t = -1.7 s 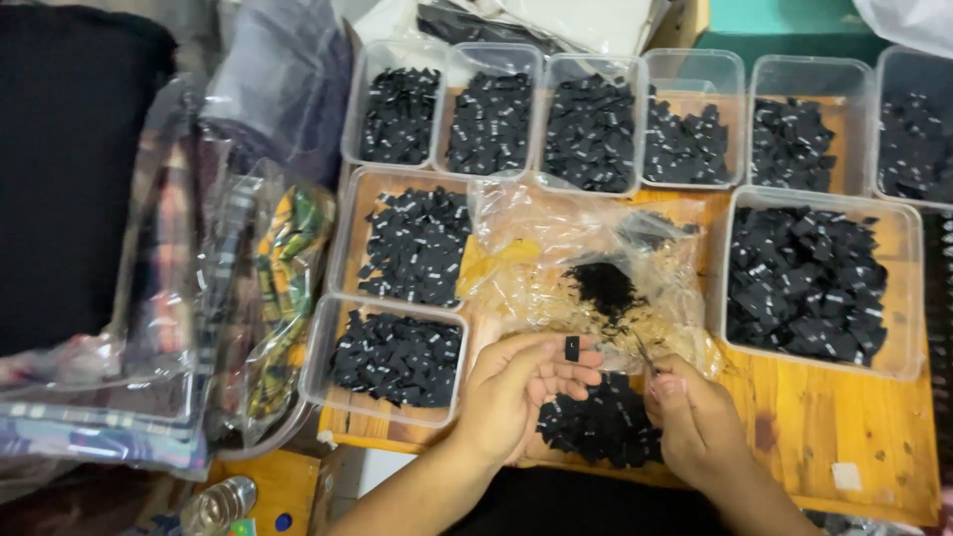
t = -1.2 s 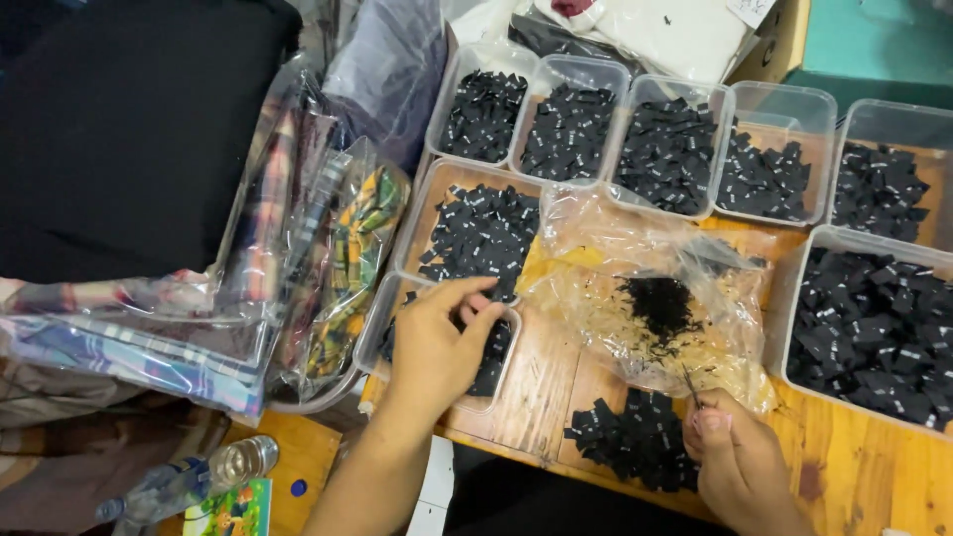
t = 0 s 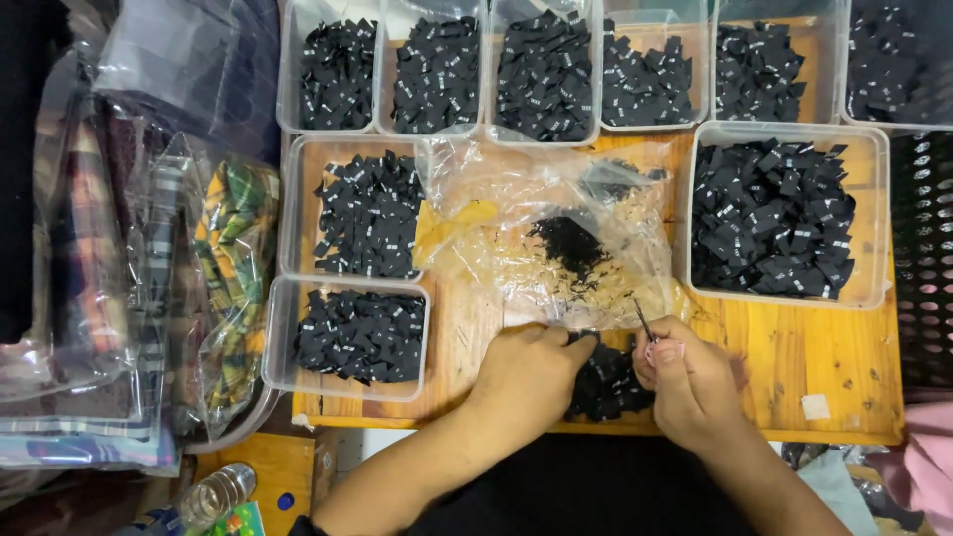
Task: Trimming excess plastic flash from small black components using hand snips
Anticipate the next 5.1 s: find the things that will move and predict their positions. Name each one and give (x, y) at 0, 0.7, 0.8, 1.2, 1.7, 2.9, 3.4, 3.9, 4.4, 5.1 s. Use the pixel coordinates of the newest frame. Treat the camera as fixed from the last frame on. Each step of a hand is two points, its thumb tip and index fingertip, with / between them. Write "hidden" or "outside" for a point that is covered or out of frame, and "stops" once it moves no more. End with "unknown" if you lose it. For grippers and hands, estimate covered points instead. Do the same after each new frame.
pink-handled thread snips: (651, 338) (645, 338) (640, 339) (622, 340) (609, 348) (604, 334) (618, 327) stops
small black tag: hidden hidden hidden (576, 323) (580, 327) (576, 315) (573, 299) (560, 310) (560, 302) (566, 317)
left hand: (561, 368)/(587, 345) (594, 374)/(583, 364) (593, 365)/(582, 347) (572, 331)/(578, 323) (579, 336)/(578, 325) (578, 326)/(578, 324) (570, 318)/(569, 291) (569, 318)/(566, 308) (576, 317)/(576, 276) (581, 324)/(579, 312)
right hand: (660, 341)/(638, 367) (655, 344)/(631, 366) (651, 345)/(627, 368) (630, 342)/(617, 374) (614, 354)/(603, 360) (608, 342)/(603, 353) (628, 331)/(617, 358) stops

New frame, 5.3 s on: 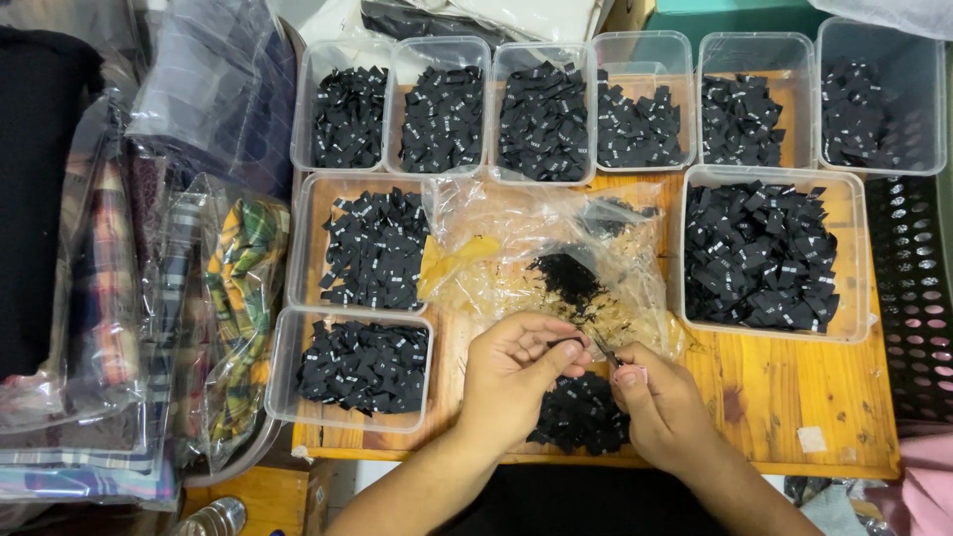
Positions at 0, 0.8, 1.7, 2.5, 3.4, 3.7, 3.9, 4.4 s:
left hand: (578, 349)/(573, 331) (581, 352)/(574, 336) (578, 349)/(572, 333) (577, 352)/(571, 333) (568, 338)/(564, 322) stops
right hand: (625, 368)/(617, 395) (610, 376)/(598, 379) (606, 373)/(595, 380) (609, 370)/(603, 394) (615, 364)/(605, 392) (616, 368)/(603, 400) stops

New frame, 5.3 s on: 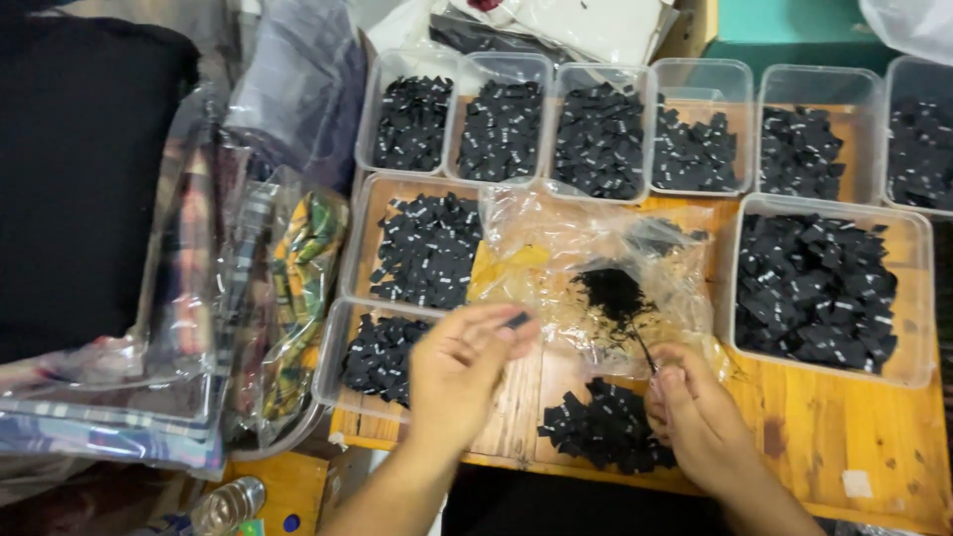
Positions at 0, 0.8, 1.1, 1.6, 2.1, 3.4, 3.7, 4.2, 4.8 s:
pink-handled thread snips: (654, 372) (651, 371) (650, 376) (647, 393) (661, 382) (674, 397) (663, 399) (673, 380) (698, 389)
small black tag: (517, 320) (431, 281) (445, 273) hidden hidden hidden hidden hidden hidden
small black tag: hidden hidden hidden hidden hidden hidden (574, 401) (630, 385) (640, 392)
left hand: (512, 335)/(519, 311) (426, 294)/(434, 275) (437, 283)/(444, 264) (680, 150)/(697, 142) (695, 209)/(701, 194) (582, 391)/(585, 389) (589, 403)/(591, 403) (632, 403)/(631, 374) (636, 402)/(636, 343)
right hand: (667, 369)/(644, 361) (661, 380)/(645, 361) (659, 384)/(644, 365) (654, 402)/(640, 381) (659, 394)/(657, 360) (674, 408)/(672, 346) (647, 417)/(643, 375) (642, 393)/(641, 404) (662, 395)/(657, 382)

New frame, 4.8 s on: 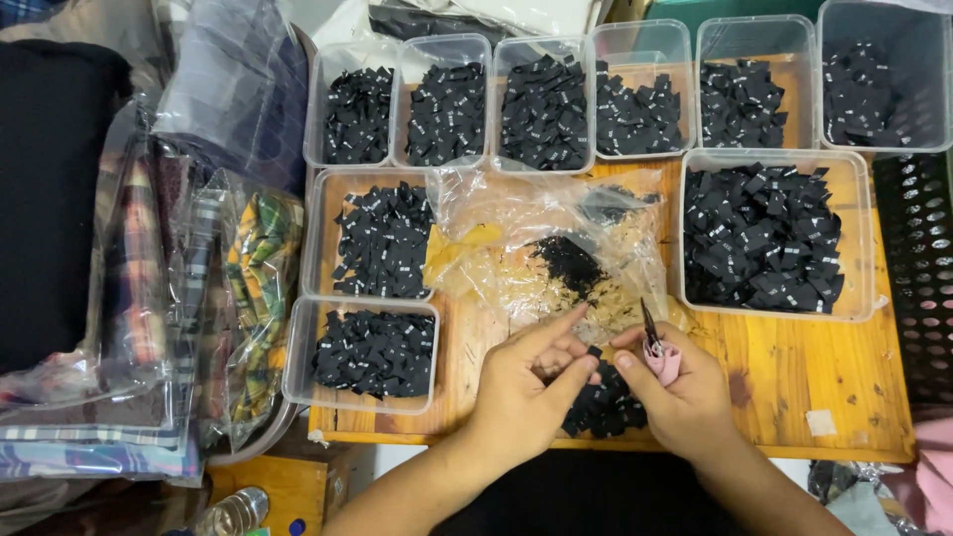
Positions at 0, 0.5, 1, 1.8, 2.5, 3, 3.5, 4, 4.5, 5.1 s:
pink-handled thread snips: (655, 345) (642, 343) (637, 351) (611, 363) (607, 356) (603, 348) (605, 349) (602, 345) (617, 343) (630, 340)
small black tag: (593, 353) (597, 356) (582, 334) (586, 342) (582, 333) (580, 324) (581, 320) (578, 318) (565, 322) (564, 331)
left hand: (590, 363)/(586, 306) (590, 364)/(591, 313) (581, 344)/(586, 325) (579, 345)/(582, 338) (574, 337)/(579, 332) (575, 329)/(580, 329) (576, 326)/(583, 335) (574, 324)/(577, 331) (562, 326)/(567, 320) (573, 336)/(582, 324)
right hand: (622, 356)/(617, 343) (608, 357)/(608, 363) (644, 356)/(609, 368) (611, 370)/(596, 367) (607, 363)/(596, 368) (604, 355)/(596, 366) (605, 353)/(603, 364) (602, 349)/(607, 369) (620, 344)/(615, 376) (641, 339)/(628, 368)

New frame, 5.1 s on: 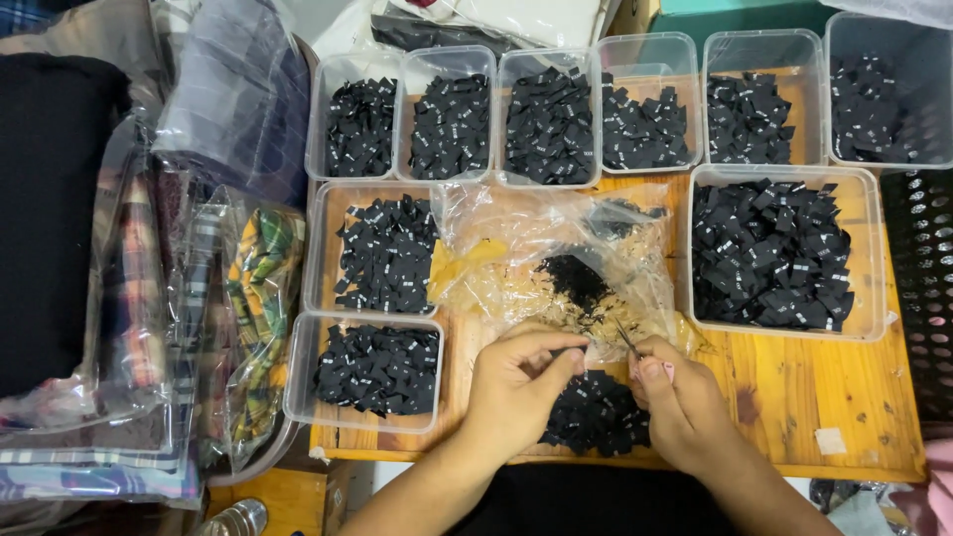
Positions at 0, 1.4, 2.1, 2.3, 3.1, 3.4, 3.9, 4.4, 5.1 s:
pink-handled thread snips: (637, 357) (645, 343) (614, 374) (612, 375) (608, 371) (605, 366) (602, 358) (651, 353) (654, 346)
small black tag: (570, 350) (601, 357) (588, 348) (588, 352) (584, 345) (582, 341) (582, 337) (577, 341) (603, 355)
left hand: (580, 355)/(590, 343) (598, 364)/(602, 350) (583, 352)/(586, 349) (583, 356)/(586, 355) (583, 354)/(585, 358) (582, 349)/(584, 353) (580, 344)/(582, 348) (547, 343)/(574, 330) (597, 368)/(606, 342)
right hand: (648, 357)/(635, 386) (610, 360)/(610, 370) (620, 382)/(609, 392) (615, 386)/(603, 380) (612, 380)/(601, 385) (610, 375)/(603, 382) (606, 366)/(610, 385) (637, 360)/(628, 370) (620, 357)/(617, 362)

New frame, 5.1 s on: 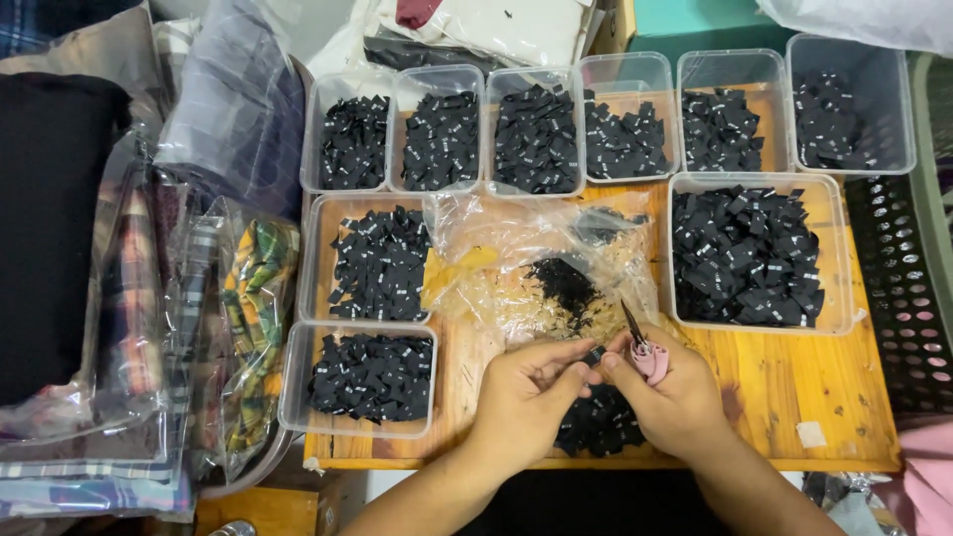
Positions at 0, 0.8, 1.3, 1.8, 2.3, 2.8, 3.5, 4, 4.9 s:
pink-handled thread snips: (640, 345) (635, 338) (654, 344) (668, 362) (674, 365) (660, 376) (651, 376) (634, 375) (627, 368)
small black tag: hidden hidden hidden hidden hidden hidden hidden (540, 393) (587, 376)
left hand: (587, 368)/(594, 343) (570, 352)/(576, 350) (558, 262)/(557, 286) (518, 152)/(520, 124) (554, 382)/(573, 373) (521, 395)/(542, 375) (526, 411)/(541, 391) (555, 391)/(551, 388) (578, 389)/(587, 382)
right hand: (609, 357)/(606, 362) (601, 350)/(602, 360) (625, 357)/(611, 328) (638, 372)/(623, 350) (641, 375)/(629, 361) (629, 385)/(616, 369) (619, 387)/(607, 370) (602, 392)/(596, 380) (594, 383)/(596, 393)

